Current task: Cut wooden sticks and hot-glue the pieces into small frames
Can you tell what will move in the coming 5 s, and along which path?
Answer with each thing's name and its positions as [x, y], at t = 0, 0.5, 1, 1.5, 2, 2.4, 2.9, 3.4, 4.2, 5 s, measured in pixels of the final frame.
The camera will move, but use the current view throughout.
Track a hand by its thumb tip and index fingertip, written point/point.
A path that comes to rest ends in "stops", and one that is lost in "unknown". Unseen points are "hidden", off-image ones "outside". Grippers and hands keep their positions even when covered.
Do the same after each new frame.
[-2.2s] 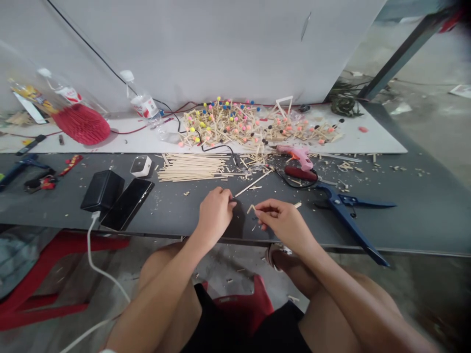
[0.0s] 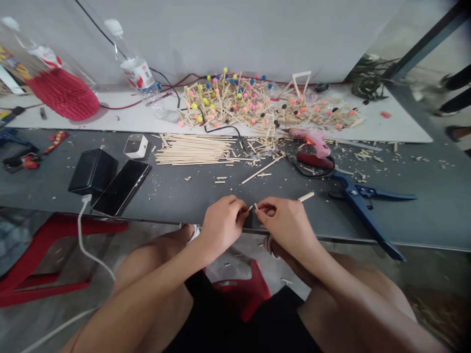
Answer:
left hand: [245, 211]/[246, 213] [246, 211]/[249, 211] [247, 211]/[251, 212] [245, 213]/[252, 211] [247, 212]/[254, 212] [248, 211]/[254, 215] [246, 213]/[252, 213] [239, 217]/[255, 216] [247, 212]/[253, 213] [246, 213]/[252, 213]

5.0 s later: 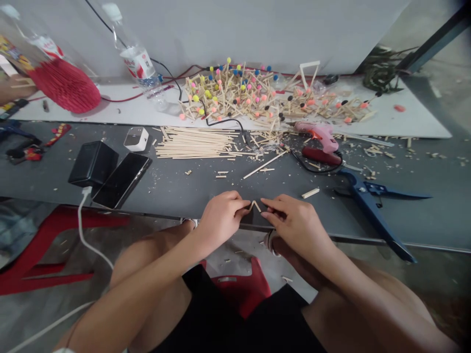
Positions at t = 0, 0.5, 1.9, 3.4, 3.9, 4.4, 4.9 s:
left hand: [247, 208]/[253, 209] [248, 208]/[256, 210] [261, 230]/[261, 228] [250, 208]/[253, 208] [250, 206]/[252, 211] [251, 207]/[252, 212] [250, 206]/[253, 208]
right hand: [266, 212]/[258, 202] [263, 210]/[254, 205] [243, 205]/[238, 196] [263, 210]/[254, 206] stops

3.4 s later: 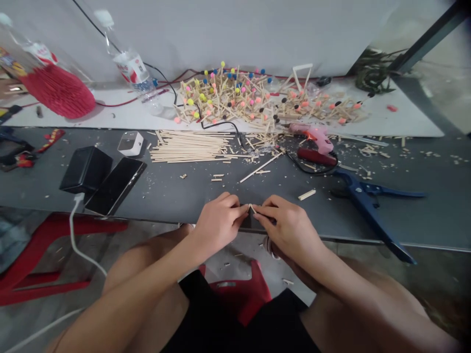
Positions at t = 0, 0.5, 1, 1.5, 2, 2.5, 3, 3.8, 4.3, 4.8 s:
short wooden stick piece: [249, 207] [249, 206] [248, 206] [249, 205] [249, 204] [248, 203] [248, 207] [248, 206] [245, 198] [239, 194]
short wooden stick piece: [254, 209] [253, 208] [252, 209] [252, 208] [252, 207] [252, 205] [253, 206] [255, 206] [258, 198] [261, 196]
left hand: [246, 212]/[250, 211] [246, 210]/[249, 215] [246, 211]/[248, 216] [246, 209]/[250, 212] [247, 210]/[248, 213] [246, 210]/[247, 213] [240, 212]/[245, 212] [245, 211]/[244, 212] [239, 198]/[241, 204] [234, 194]/[236, 195]
right hand: [259, 213]/[250, 210] [259, 212]/[250, 211] [259, 211]/[250, 212] [260, 210]/[251, 211] [261, 210]/[254, 215] [260, 211]/[256, 216] [257, 211]/[259, 215] [262, 208]/[262, 212] [266, 201]/[267, 206] [264, 199]/[266, 204]

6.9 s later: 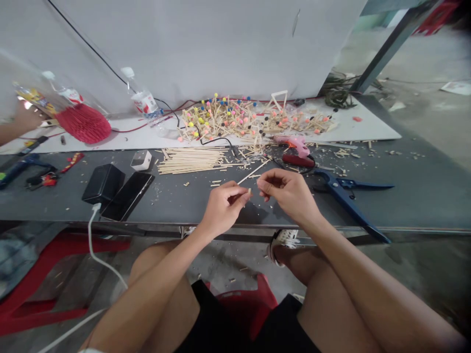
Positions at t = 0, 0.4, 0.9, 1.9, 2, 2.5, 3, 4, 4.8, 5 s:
short wooden stick piece: [247, 190] [249, 192] [250, 190] [237, 200] [240, 197] [248, 188] [247, 187] [218, 174] [248, 188] [245, 189]
left hand: [252, 193]/[254, 198] [254, 195]/[255, 202] [252, 193]/[254, 199] [238, 182]/[235, 196] [238, 187]/[240, 192] [251, 193]/[251, 199] [250, 192]/[251, 203] [223, 179]/[223, 187] [249, 190]/[247, 200] [244, 186]/[246, 196]
right hand: [256, 180]/[259, 186] [249, 186]/[251, 195] [248, 181]/[252, 192] [255, 190]/[259, 194] [251, 195]/[253, 196] [248, 179]/[246, 186] [247, 184]/[247, 190] [248, 190]/[248, 194] [253, 185]/[256, 196] [248, 188]/[257, 201]

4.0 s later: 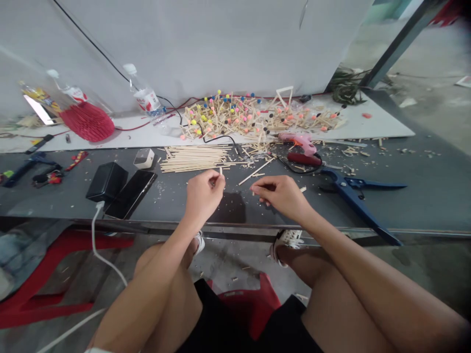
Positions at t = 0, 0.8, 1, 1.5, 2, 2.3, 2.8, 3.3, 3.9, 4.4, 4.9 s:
short wooden stick piece: [221, 173] [252, 187] [249, 188] [252, 187] [246, 178] [248, 181] [251, 185] [256, 185] [252, 182] stops
left hand: [226, 178]/[226, 185] [253, 189]/[251, 199] [248, 185]/[250, 195] [251, 186]/[252, 192] [242, 180]/[246, 180] [245, 183]/[249, 183] [252, 191]/[254, 196] [257, 190]/[260, 200] [255, 190]/[256, 200] stops
right hand: [252, 189]/[251, 193] [257, 183]/[261, 195] [252, 187]/[262, 201] [254, 183]/[260, 196] [266, 170]/[268, 178] [257, 174]/[256, 181] [255, 180]/[253, 189] [258, 177]/[260, 188] [255, 183]/[253, 186] stops

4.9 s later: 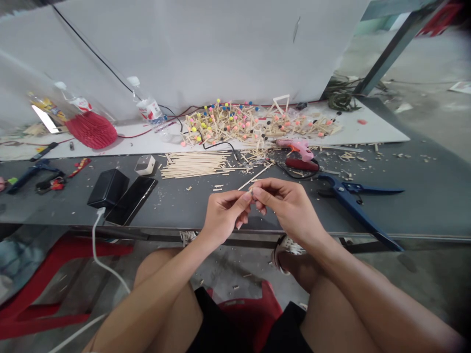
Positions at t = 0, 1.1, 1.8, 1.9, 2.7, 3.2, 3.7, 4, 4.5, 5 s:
short wooden stick piece: [250, 190] [246, 186] [230, 200] [231, 197] hidden hidden hidden hidden hidden hidden
left hand: [253, 195]/[255, 208] [246, 191]/[248, 203] [231, 192]/[229, 189] [233, 199]/[226, 199] [218, 182]/[222, 186] [214, 182]/[218, 188] [220, 183]/[227, 185] [222, 184]/[229, 183] [245, 186]/[246, 189] [243, 188]/[241, 197]
right hand: [255, 189]/[251, 194] [257, 180]/[257, 185] [261, 174]/[264, 183] [260, 177]/[262, 187] [238, 198]/[241, 205] [251, 191]/[249, 194] [248, 191]/[246, 189] [249, 184]/[247, 186] [245, 175]/[242, 175] [242, 180]/[240, 182]

